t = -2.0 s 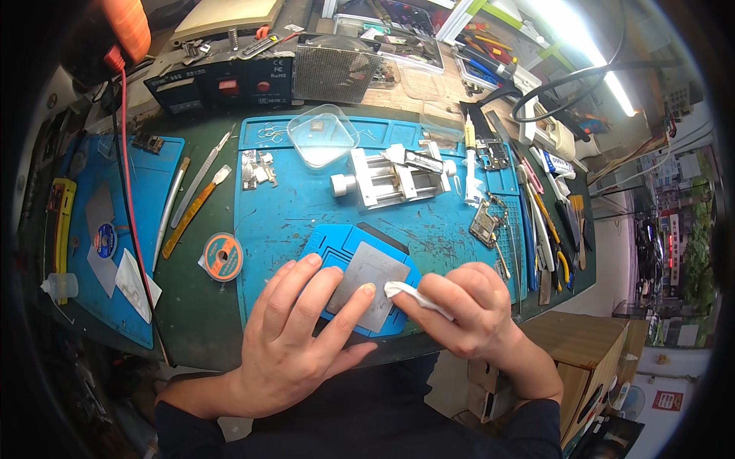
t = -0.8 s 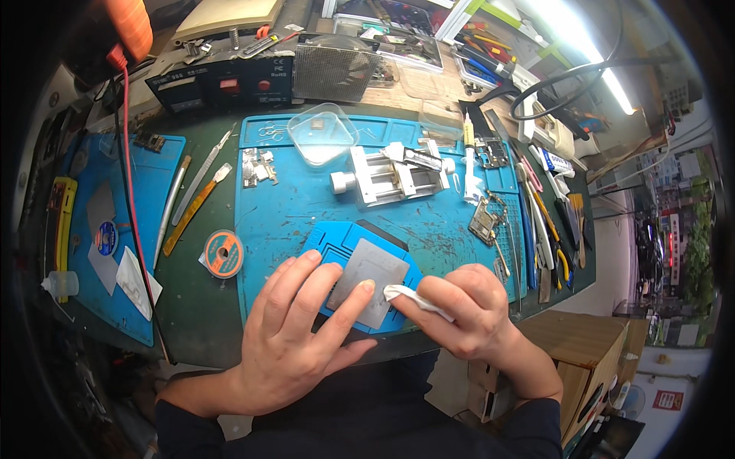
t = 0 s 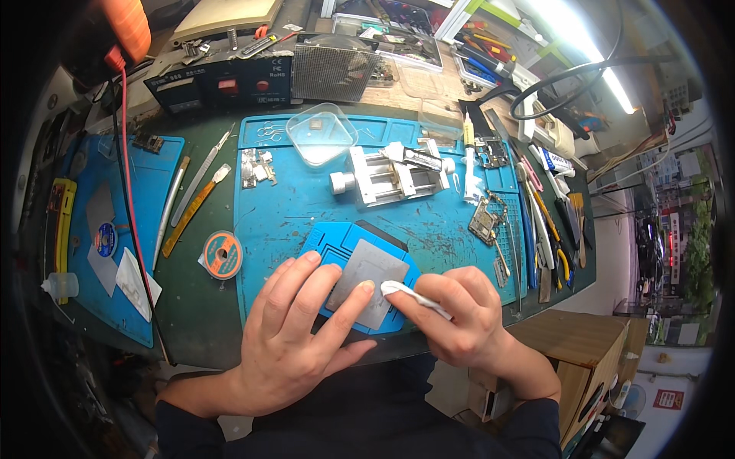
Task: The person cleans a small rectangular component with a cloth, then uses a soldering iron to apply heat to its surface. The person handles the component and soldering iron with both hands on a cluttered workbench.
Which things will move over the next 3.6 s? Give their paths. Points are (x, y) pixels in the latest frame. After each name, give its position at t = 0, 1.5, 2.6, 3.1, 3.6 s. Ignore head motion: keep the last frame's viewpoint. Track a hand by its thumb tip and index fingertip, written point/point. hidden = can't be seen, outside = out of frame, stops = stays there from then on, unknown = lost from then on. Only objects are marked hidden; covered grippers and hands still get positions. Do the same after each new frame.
white cleaning cloth: (410, 296) (424, 309) (400, 311) (408, 312) (400, 311)
right hand: (418, 317)/(398, 291) (427, 328)/(409, 310) (401, 319)/(391, 311) stops

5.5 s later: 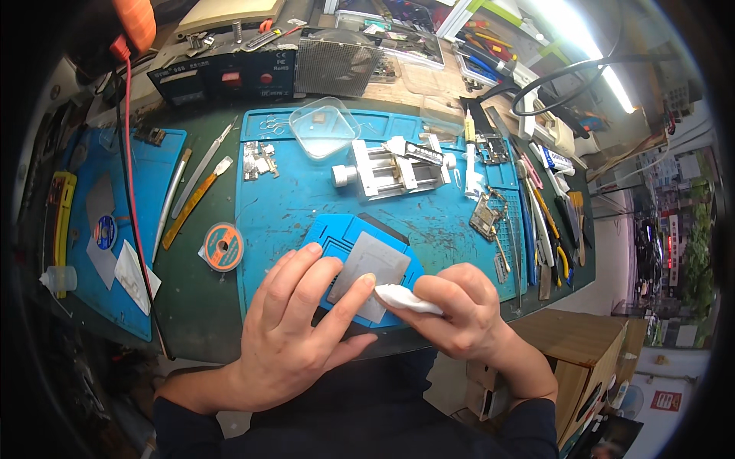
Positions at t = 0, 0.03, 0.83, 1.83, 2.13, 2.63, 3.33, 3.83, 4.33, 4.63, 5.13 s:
white cleaning cloth: (404, 298) (404, 299) (456, 229) (482, 241) (463, 259) (407, 304) (408, 291) (399, 306) (403, 319) (404, 327) (414, 283)
thin grey metal stencil: (370, 275) (370, 275) (368, 271) (334, 272) (351, 278) (358, 284) stops
blue octagonal board fixture on black base: (361, 269) (361, 268) (359, 266) (336, 265) (356, 269) (363, 272) stops
left hand: (349, 337)/(368, 286) (349, 337)/(368, 287) (346, 327)/(358, 266) (277, 306)/(242, 192) (281, 295)/(302, 186) (362, 362)/(356, 292) (338, 344)/(355, 300) stops
right hand: (409, 308)/(388, 293) (412, 307)/(389, 291) (459, 247)/(444, 221) (478, 256)/(471, 233) (464, 277)/(451, 258) (415, 322)/(391, 303) (414, 305)/(402, 289) (408, 319)/(395, 303) (413, 330)/(400, 317) (411, 334)/(401, 324) (419, 303)/(406, 285)

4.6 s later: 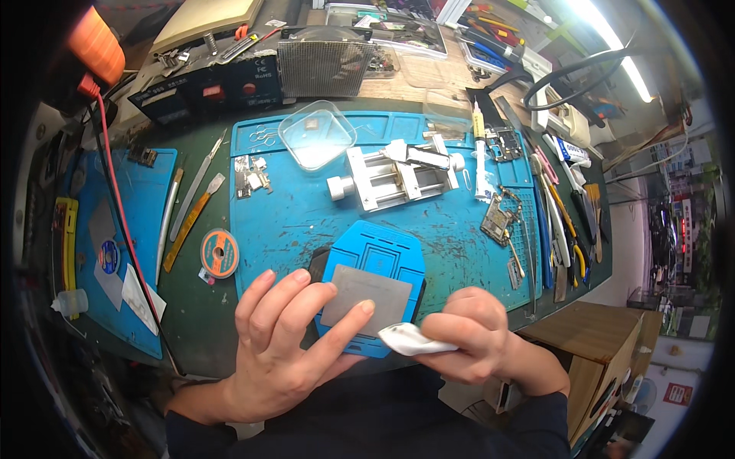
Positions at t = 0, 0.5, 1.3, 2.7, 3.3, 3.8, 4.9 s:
white cleaning cloth: (412, 340) (422, 294) (439, 234) (470, 287) (476, 288) (476, 290) (413, 333)
blue octagonal board fixture on black base: (371, 288) (370, 289) (369, 289) (388, 304) (376, 297) (372, 303) (377, 300)
left hand: (345, 353)/(364, 311) (345, 354)/(363, 311) (338, 355)/(365, 311) (378, 367)/(387, 267) (367, 381)/(381, 287) (359, 375)/(369, 315) (360, 369)/(376, 316)
right hand: (420, 346)/(409, 338) (428, 314)/(413, 297) (447, 256)/(421, 232) (474, 300)/(453, 293) (477, 300)/(459, 293) (477, 301)/(459, 294) (422, 341)/(411, 332)

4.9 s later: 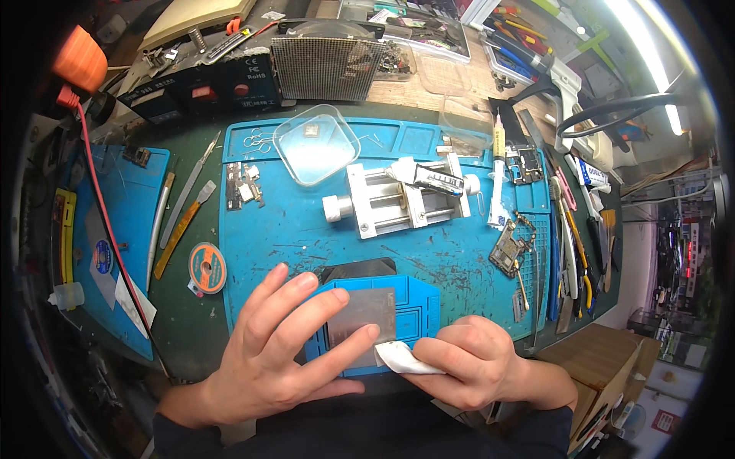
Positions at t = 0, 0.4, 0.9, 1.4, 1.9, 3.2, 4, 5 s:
white cleaning cloth: (405, 359) (409, 343) (413, 298) (460, 267) (480, 276) (497, 286) (497, 285) (491, 283)
thin grey metal stencil: (362, 327) (361, 327) (361, 326) (359, 320) (355, 317) (357, 321) (357, 308) (227, 240)
left hand: (349, 388)/(368, 342) (348, 388)/(368, 342) (348, 384)/(367, 338) (353, 392)/(364, 336) (335, 370)/(347, 341) (336, 362)/(357, 332) (308, 324)/(336, 301) (176, 210)/(188, 184)
right hand: (414, 367)/(403, 360) (420, 354)/(409, 343) (427, 319)/(410, 300) (468, 293)/(446, 265) (470, 303)/(479, 280) (445, 357)/(469, 308) (443, 359)/(468, 309) (483, 321)/(503, 280)

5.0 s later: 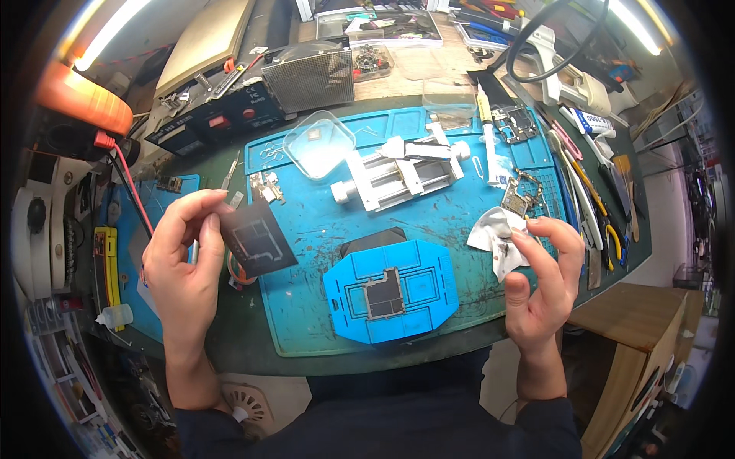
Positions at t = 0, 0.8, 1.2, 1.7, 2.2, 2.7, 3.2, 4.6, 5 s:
white cleaning cloth: (500, 238) (501, 236) (501, 235) (475, 223) (476, 245) (485, 239) (470, 246) (495, 240) (496, 239)
thin grey metal stencil: (257, 239) (268, 261) (287, 258) (242, 293) (247, 300) stops
left hand: (211, 218)/(217, 196) (234, 230)/(231, 197) (240, 227)/(237, 193) (211, 262)/(211, 242) outside (368, 355)/(338, 323) (386, 330)/(324, 246) (311, 318)/(295, 266) outside
right hand: (498, 276)/(511, 234) (525, 255)/(535, 223) (527, 251)/(536, 227) (498, 241)/(511, 221) (519, 259)/(508, 252) (495, 249)/(483, 232) (470, 259)/(451, 239) (516, 254)/(518, 235) (504, 256)/(512, 234)

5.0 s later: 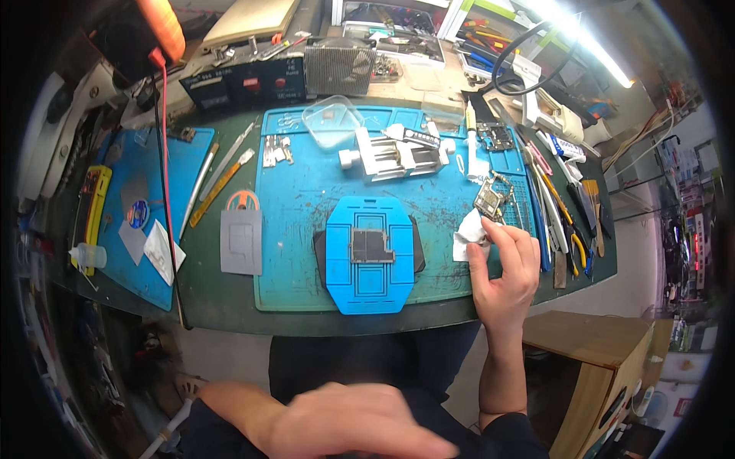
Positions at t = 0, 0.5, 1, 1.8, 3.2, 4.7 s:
white cleaning cloth: (470, 234) (558, 193) (522, 172) stops
thin grey metal stencil: (241, 241) (241, 241) (241, 241) (395, 377) hidden hidden
left hand: outside/(424, 442) (313, 343)/(307, 307) (272, 265)/(201, 195) (380, 387)/(426, 368) (176, 292)/(199, 313) (210, 187)/(214, 182)
right hand: (476, 245)/(485, 224) (564, 216)/(576, 191) (558, 226)/(572, 201) (418, 373)/(416, 371) (436, 303)/(469, 286) (466, 285)/(475, 277)

